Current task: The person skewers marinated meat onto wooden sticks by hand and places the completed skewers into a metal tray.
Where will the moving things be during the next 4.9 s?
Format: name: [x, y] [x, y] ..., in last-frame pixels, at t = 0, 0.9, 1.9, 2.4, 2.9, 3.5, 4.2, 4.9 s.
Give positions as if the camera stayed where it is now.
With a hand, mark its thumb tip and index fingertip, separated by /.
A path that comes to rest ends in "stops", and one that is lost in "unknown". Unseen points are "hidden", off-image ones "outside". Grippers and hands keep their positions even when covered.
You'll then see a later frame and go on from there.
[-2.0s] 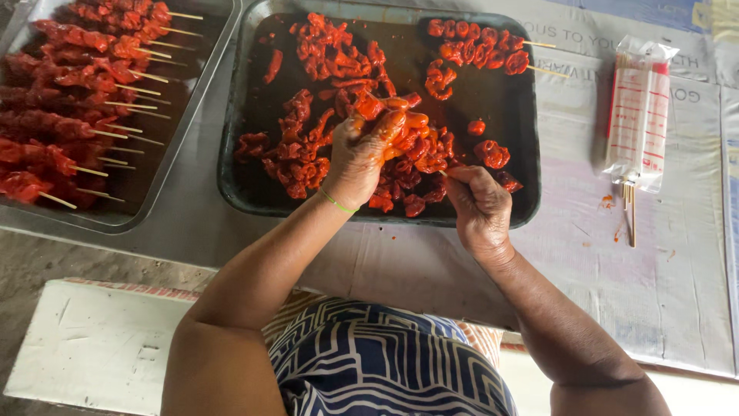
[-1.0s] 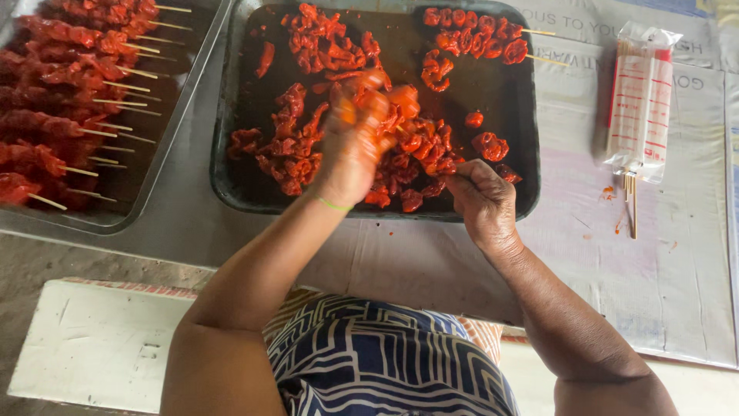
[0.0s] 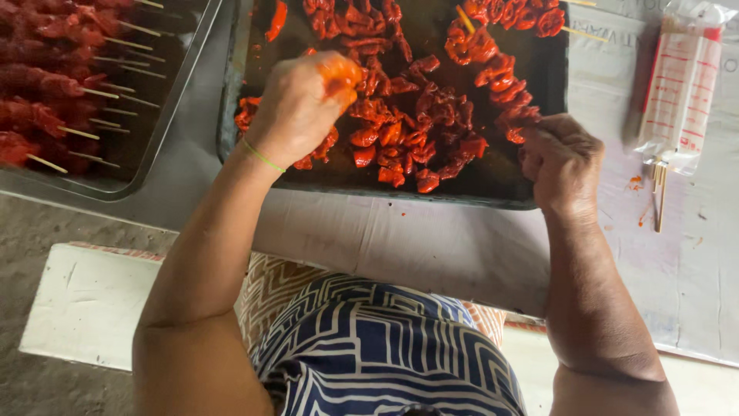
meat skewer with small pieces: [497, 74] [454, 110] [461, 105] [460, 104] [455, 107] [586, 57] [579, 65] [562, 63]
left hand: [348, 90]/[349, 79] [349, 105]/[362, 94] [294, 119]/[297, 116] [339, 111]/[341, 99] [347, 115]/[348, 95] [436, 113]/[443, 97] [424, 99]/[430, 97] [354, 58]/[367, 44]
right hand: [530, 125]/[528, 129] [506, 148]/[498, 143] [515, 141]/[508, 137] [514, 144]/[508, 139] [513, 145]/[507, 140] [606, 122]/[609, 124] [603, 123]/[602, 121] [590, 125]/[588, 128]

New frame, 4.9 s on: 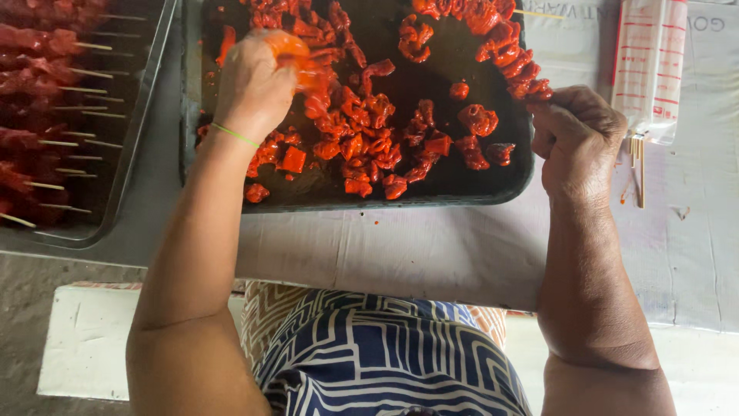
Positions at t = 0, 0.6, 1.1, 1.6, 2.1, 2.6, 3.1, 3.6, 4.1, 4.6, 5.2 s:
meat skewer with small pieces: [505, 49] [495, 56] [441, 84] [414, 104] [417, 105] [416, 101] [415, 101] [418, 100] [410, 96] [403, 98] [395, 82]
small marinated meat piece: hidden hidden [336, 60] [336, 53] [347, 60] [339, 55] [337, 55] [346, 60] [355, 61] [359, 62] [364, 42]
left hand: [300, 68]/[311, 53] [418, 111]/[422, 106] [338, 54]/[337, 25] [345, 46]/[341, 33] [351, 58]/[348, 37] [349, 50]/[335, 32] [349, 50]/[337, 36] [363, 60]/[352, 45] [343, 47]/[343, 35] [358, 62]/[353, 41] [405, 95]/[408, 75]
right hand: [541, 107]/[541, 110] [535, 110]/[535, 112] [499, 128]/[489, 123] [478, 138]/[470, 132] [482, 140]/[476, 135] [484, 141]/[477, 136] [483, 141]/[476, 136] [481, 139]/[475, 135] [471, 138]/[466, 136] [463, 143]/[457, 142] [458, 139]/[453, 140]

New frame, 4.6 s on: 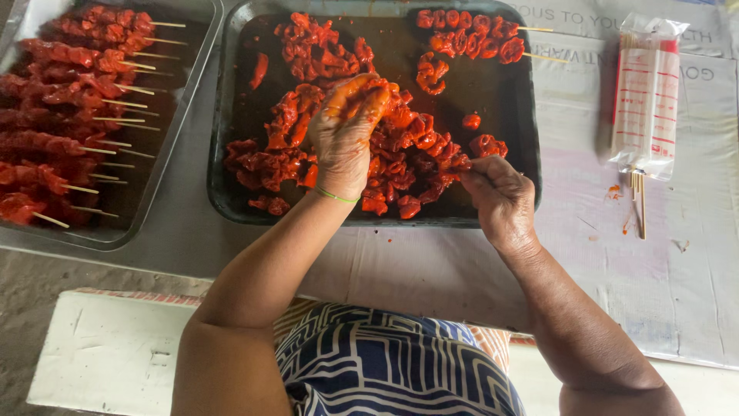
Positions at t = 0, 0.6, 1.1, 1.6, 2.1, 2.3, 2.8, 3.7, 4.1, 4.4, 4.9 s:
meat skewer with small pieces: [418, 131] [412, 117] [455, 123] [399, 75] outside outside [95, 14] stops
meat skewer with large chunks: [75, 55] [75, 55] [75, 55] [75, 55] [75, 55] [75, 55] [75, 55] [117, 61] [75, 47] [84, 12] [228, 39]
small marinated meat piece: [379, 97] [382, 80] [431, 72] [385, 25] outside outside hidden hidden hidden hidden hidden
left hand: [378, 97]/[374, 79] [420, 128]/[423, 110] [415, 158]/[405, 116] [363, 157]/[365, 141] [207, 122]/[142, 81] [142, 124]/[69, 86] [167, 117]/[98, 72] [194, 129]/[129, 104] [205, 145]/[133, 112] [241, 163]/[186, 135] [101, 94]/outside
right hand: [469, 173]/[464, 172] [465, 169]/[460, 169] [529, 176]/[523, 169] [493, 122]/[487, 110] [256, 5]/[243, 4] outside [184, 9]/outside [191, 93]/[191, 91] [177, 86]/[173, 83] [191, 72]/[187, 64] [339, 97]/[328, 86]

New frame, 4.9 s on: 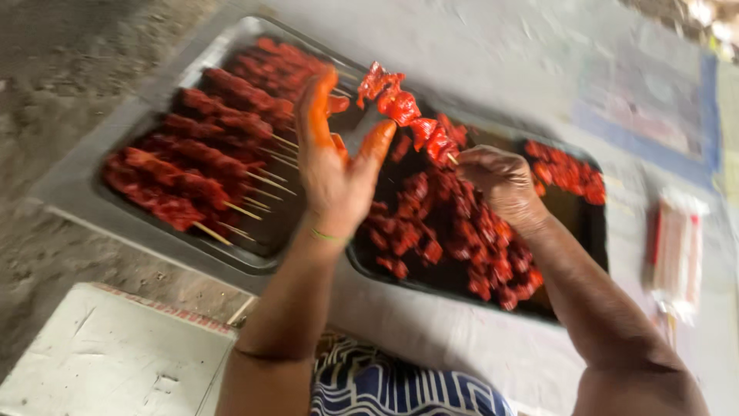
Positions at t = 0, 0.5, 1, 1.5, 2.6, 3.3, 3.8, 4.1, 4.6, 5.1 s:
meat skewer with large chunks: [406, 113] [509, 215] [556, 226] [557, 232] [639, 211] [615, 213] [615, 211] [613, 211] [583, 216] [551, 215]
left hand: [383, 129]/[330, 81] [473, 194]/[478, 176] [514, 200]/[517, 192] [502, 206]/[506, 198] [504, 262]/[510, 256] [537, 289]/[538, 282] [543, 291]/[549, 289] [558, 295]/[556, 292] [530, 203]/[525, 196] [492, 198]/[495, 173]
right hand: [460, 174]/[456, 164] [533, 250]/[531, 246] [565, 254]/[556, 250] [568, 259]/[561, 254] [629, 248]/[629, 247] [615, 251]/[612, 250] [622, 252]/[620, 252] [621, 254]/[619, 253] [594, 252]/[588, 249] [560, 253]/[556, 252]

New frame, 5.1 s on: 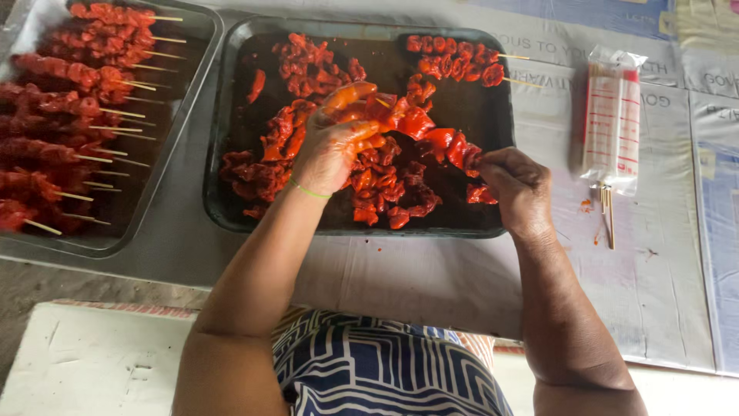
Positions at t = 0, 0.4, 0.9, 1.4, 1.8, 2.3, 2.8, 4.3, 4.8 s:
meat skewer with large chunks: [425, 129] [405, 126] [397, 125] [403, 131] [396, 130] [385, 145] [385, 145] [600, 98] [587, 98]
left hand: [368, 124]/[371, 91] [418, 154]/[422, 130] [404, 132]/[418, 129] [425, 150]/[436, 143] [412, 137]/[429, 134] [363, 110]/[380, 105] [371, 114]/[393, 114] [331, 109]/[332, 102] [340, 107]/[339, 99]
right hand: [485, 163]/[480, 163] [461, 180]/[456, 172] [438, 193]/[430, 191] [441, 197]/[436, 196] [444, 196]/[440, 192] [440, 202]/[435, 197] [440, 202]/[434, 200] [589, 138]/[599, 141] [589, 148]/[596, 148]

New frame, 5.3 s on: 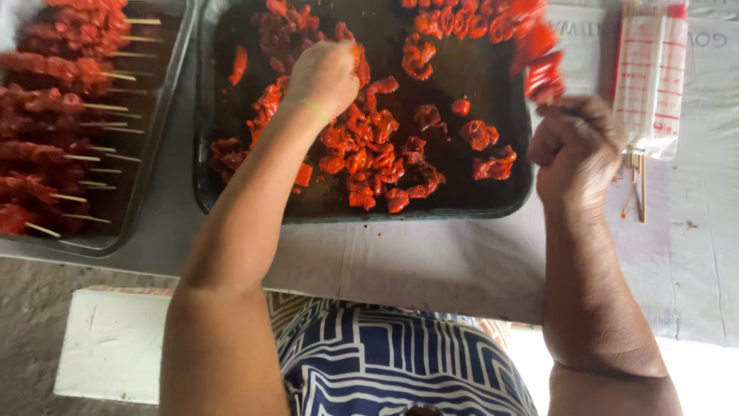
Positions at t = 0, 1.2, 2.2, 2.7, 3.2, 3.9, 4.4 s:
meat skewer with large chunks: [535, 49] [403, 113] [419, 108] [403, 116] [404, 117] [392, 114] [389, 109]
marinated meat chunk: [359, 64] [311, 66] [297, 58] [296, 52] [296, 53] [300, 48] [302, 47]
left hand: [346, 67]/[350, 53] [307, 57]/[299, 38] [306, 63]/[302, 49] [304, 58]/[295, 48] [306, 63]/[293, 48] [305, 56]/[304, 44] [315, 57]/[306, 37]
right hand: [555, 111]/[559, 110] [465, 154]/[460, 152] [481, 149]/[474, 148] [467, 160]/[460, 156] [464, 162]/[457, 158] [450, 161]/[445, 160] [449, 160]/[443, 157]

